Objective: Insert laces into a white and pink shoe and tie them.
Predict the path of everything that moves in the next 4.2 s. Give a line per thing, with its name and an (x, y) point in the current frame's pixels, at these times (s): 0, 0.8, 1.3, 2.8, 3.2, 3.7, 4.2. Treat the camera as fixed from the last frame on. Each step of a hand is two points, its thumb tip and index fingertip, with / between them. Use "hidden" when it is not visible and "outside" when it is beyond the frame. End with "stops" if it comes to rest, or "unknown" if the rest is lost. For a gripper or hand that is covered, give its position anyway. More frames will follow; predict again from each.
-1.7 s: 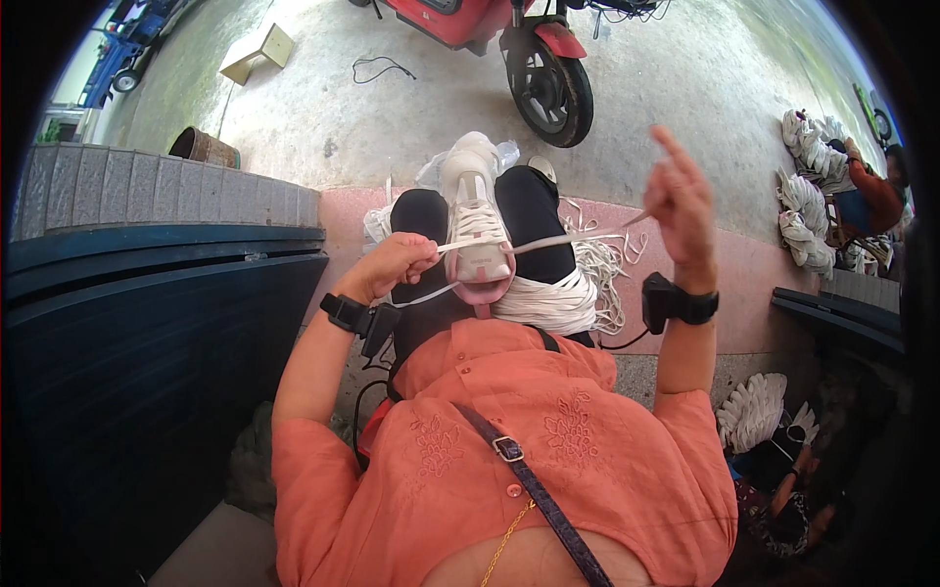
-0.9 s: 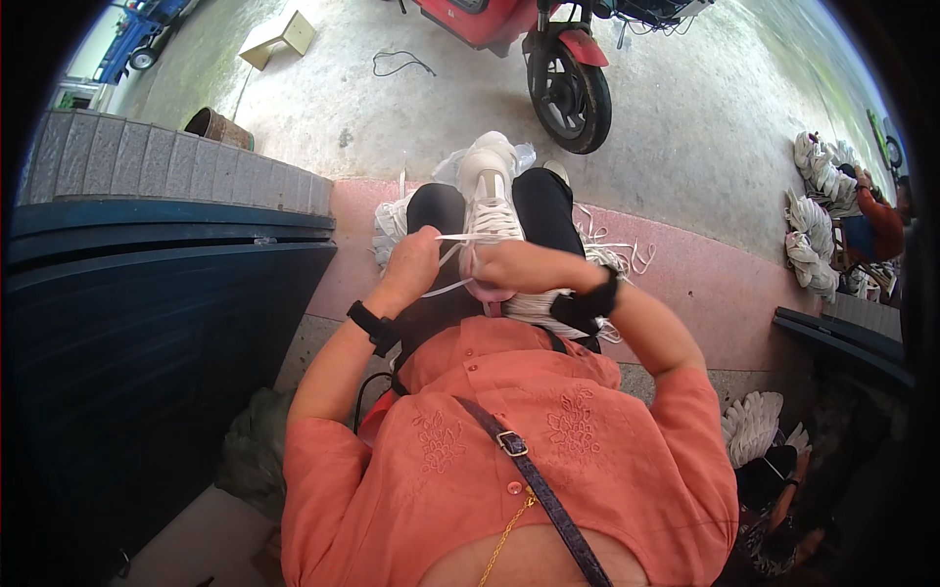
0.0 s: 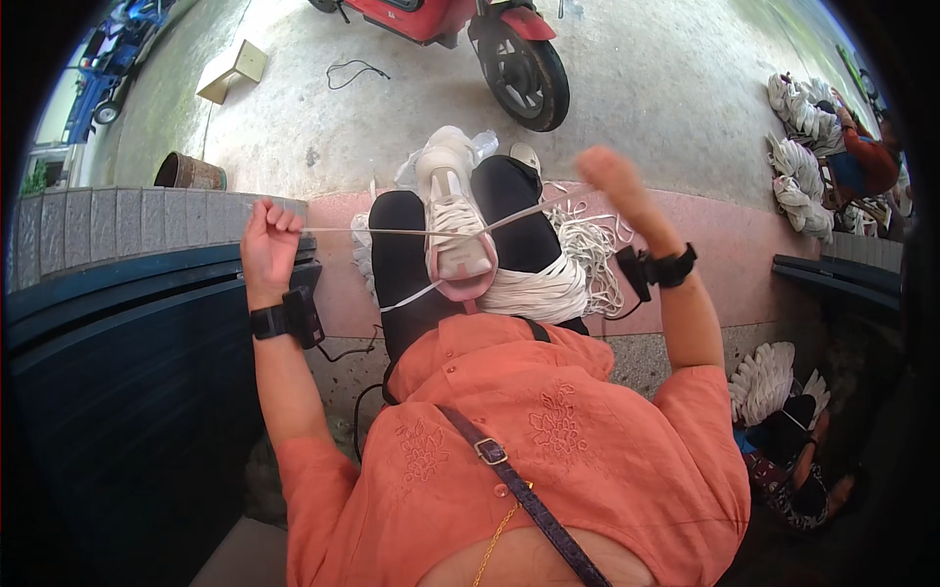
white and pink shoe upper: (457, 227) (456, 229) (454, 225) (447, 239) (441, 231) (453, 229) (442, 212)
left hand: (264, 200)/(275, 207) (413, 266)/(413, 266) (431, 257)/(424, 263) (432, 193)/(437, 193) (417, 161)/(420, 160) (333, 263)/(337, 262) (360, 226)/(363, 221)
right hand: (583, 166)/(576, 171) (498, 248)/(501, 244) (495, 238)/(497, 237) (440, 195)/(438, 189) (459, 177)/(457, 165) (454, 206)/(459, 164) (447, 209)/(447, 158)

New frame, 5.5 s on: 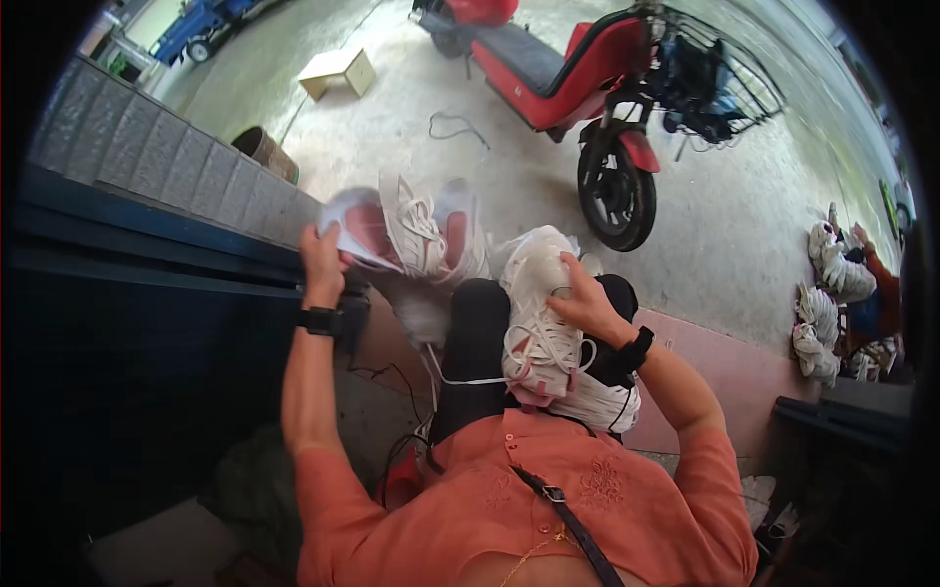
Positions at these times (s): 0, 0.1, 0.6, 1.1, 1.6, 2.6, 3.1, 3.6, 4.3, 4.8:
white and pink shoe upper: (540, 326) (548, 323) (506, 174) hidden hidden hidden hidden hidden hidden hidden
strung bundle of shoe uppers: (419, 249) (414, 210) (354, 148) (402, 262) (408, 262) (410, 237) (442, 335) (462, 278) stops
white and pink shoe upper: hidden hidden hidden (382, 186) (387, 171) (575, 177) (537, 285) (544, 294) (535, 296) (531, 302)
left hand: (339, 225)/(339, 229) (283, 153)/(283, 159) (172, 61)/(169, 77) (358, 176)/(345, 177) (422, 283)/(420, 283) (352, 247)/(345, 262) (443, 363)/(434, 372) (514, 323)/(504, 318) (516, 337)/(506, 341) (478, 349)/(473, 331)
right hand: (554, 300)/(566, 257) (576, 288)/(595, 232) (517, 176)/(550, 119) (413, 223)/(410, 201) (391, 215)/(396, 215) (588, 201)/(572, 191) (555, 310)/(547, 301) (573, 302)/(564, 293) (557, 339)/(565, 314) (553, 337)/(559, 327)

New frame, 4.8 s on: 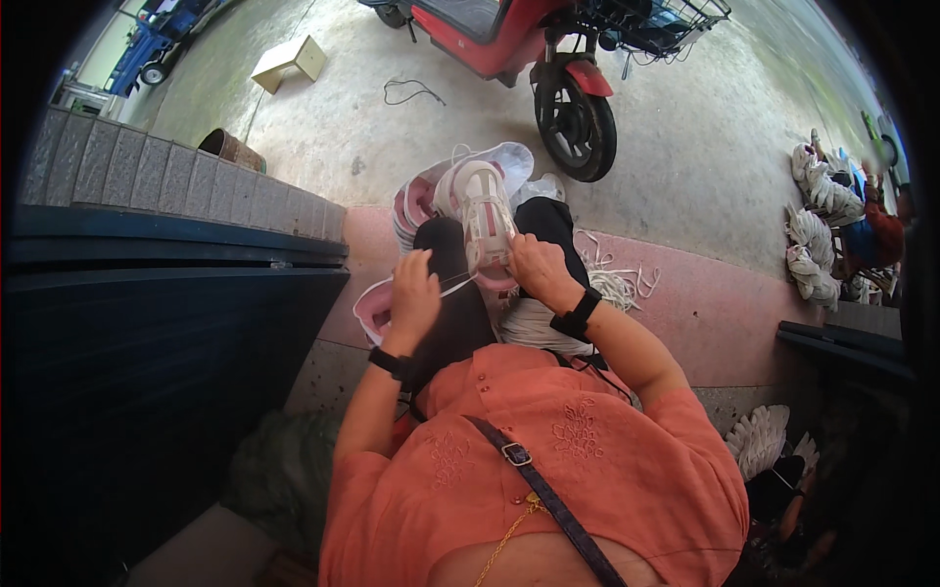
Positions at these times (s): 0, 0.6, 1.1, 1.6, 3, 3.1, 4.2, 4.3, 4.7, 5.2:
strung bundle of shoe uppers: (414, 213) (429, 208) (403, 263) (414, 276) (393, 258) (396, 257) (405, 242) stops
white and pink shoe upper: (486, 227) (492, 221) (489, 221) (491, 219) (493, 225) (493, 227) (499, 218) (506, 217) (508, 212) (496, 189)
left hand: (438, 278)/(430, 261) (453, 162)/(447, 173) (352, 260)/(342, 246) (366, 350)/(385, 345) (315, 291)/(315, 284) (320, 288)/(319, 279) (490, 250)/(478, 249) (500, 258)/(491, 249) (504, 263)/(508, 250) (494, 245)/(502, 216)
right hand: (514, 258)/(518, 248) (522, 175)/(530, 180) (508, 212)/(514, 191) (519, 240)/(520, 208) (524, 240)/(521, 211) (523, 240)/(520, 212) (525, 242)/(529, 229) (528, 239)/(531, 227) (542, 230)/(541, 222) (535, 186)/(531, 186)

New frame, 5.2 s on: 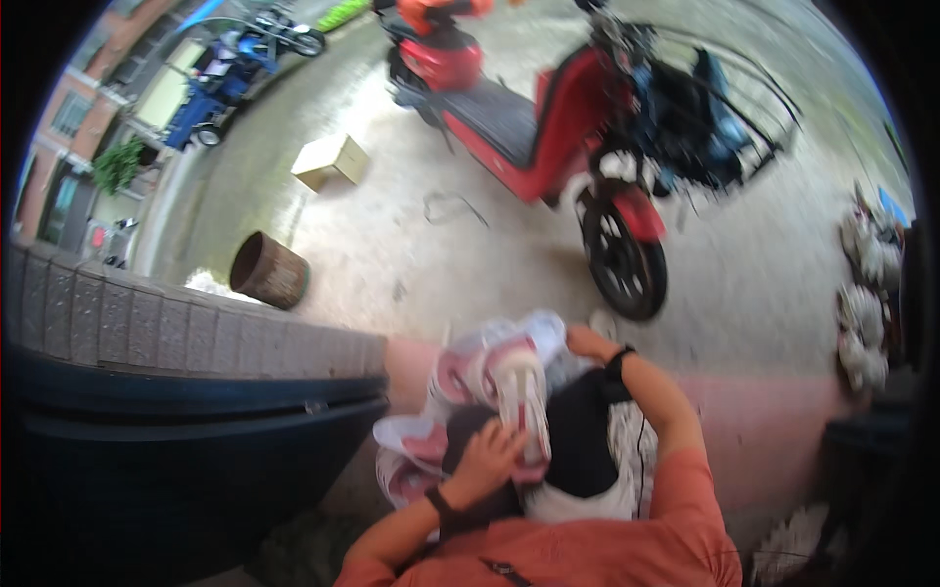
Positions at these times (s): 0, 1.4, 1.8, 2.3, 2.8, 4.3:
white and pink shoe upper: (520, 404) (526, 409) (526, 419) (530, 433) stops
white shoelace: hidden hidden hidden hidden (585, 520) (519, 488)
left hand: (514, 459)/(524, 436) (531, 468)/(540, 447) (514, 463)/(502, 452) (509, 469)/(509, 462) (571, 522)/(574, 513) (483, 491)/(487, 490)
right hand: (575, 351)/(572, 348) (552, 464)/(558, 448) (551, 465)/(553, 456) (569, 493)/(571, 482) (601, 521)/(599, 518) (560, 492)/(561, 475)

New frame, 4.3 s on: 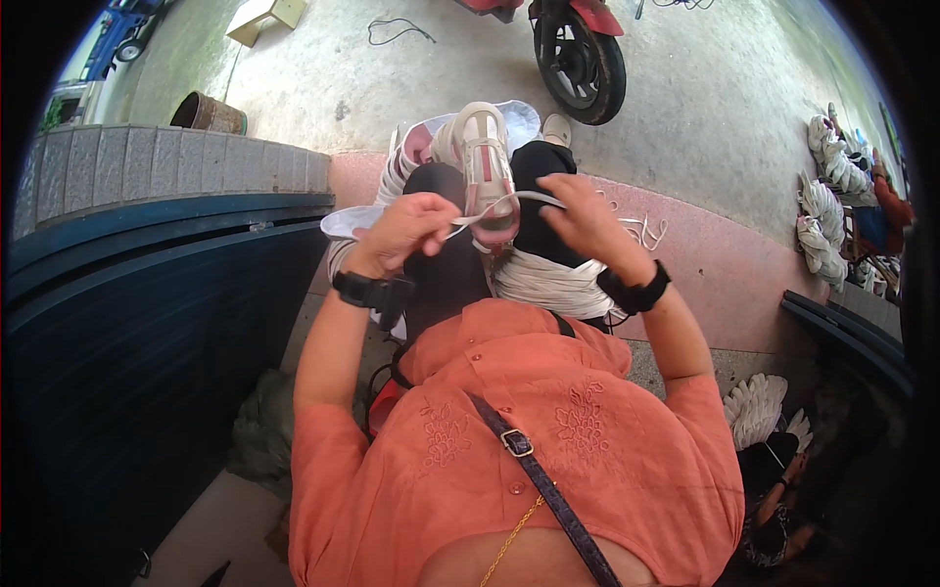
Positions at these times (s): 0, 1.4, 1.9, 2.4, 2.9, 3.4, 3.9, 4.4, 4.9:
white shoelace: (492, 207) (484, 148) (482, 146) (479, 141) (485, 145) (586, 129) (506, 146) (510, 143) (498, 142)
left hand: (450, 214)/(455, 218) (485, 164)/(467, 159) (478, 163)/(470, 154) (482, 155)/(465, 154) (255, 166)/(247, 177) (77, 374)/(78, 372) (424, 145)/(428, 150) (505, 140)/(511, 145) (497, 138)/(507, 140)
right hand: (541, 210)/(539, 188) (494, 141)/(494, 153) (499, 146)/(494, 146) (487, 154)/(483, 138) (588, 177)/(587, 171) (849, 225)/(850, 220) (626, 155)/(627, 146) (524, 166)/(523, 169) (516, 148)/(514, 146)

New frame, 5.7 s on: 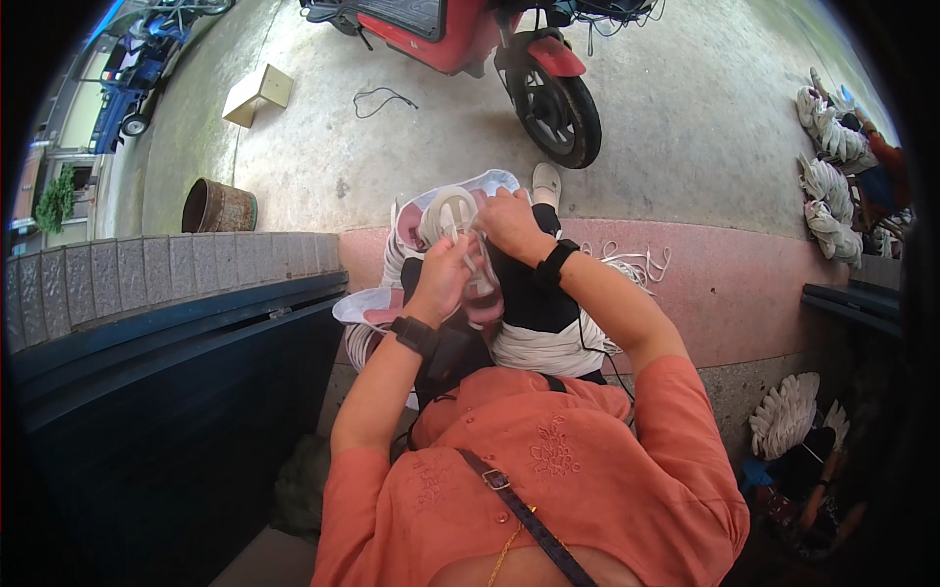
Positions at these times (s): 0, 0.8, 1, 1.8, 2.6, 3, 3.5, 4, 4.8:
white shoelace: (464, 230) (467, 236) (473, 237) (468, 286) (513, 266) (554, 241) (482, 239) (491, 242) (497, 250)
left hand: (458, 237)/(470, 235) (467, 243)/(465, 243) (469, 246)/(460, 246) (458, 363)/(450, 367) (474, 237)/(463, 225) (462, 226)/(465, 226) (458, 224)/(463, 224) (461, 210)/(453, 207) (435, 221)/(430, 223)
right hand: (477, 231)/(484, 223) (481, 249)/(482, 234) (481, 250)/(477, 236) (487, 277)/(471, 258) (720, 313)/(697, 316) (875, 302)/(873, 293) (489, 236)/(496, 243) (483, 281)/(497, 286) (498, 307)/(513, 292)

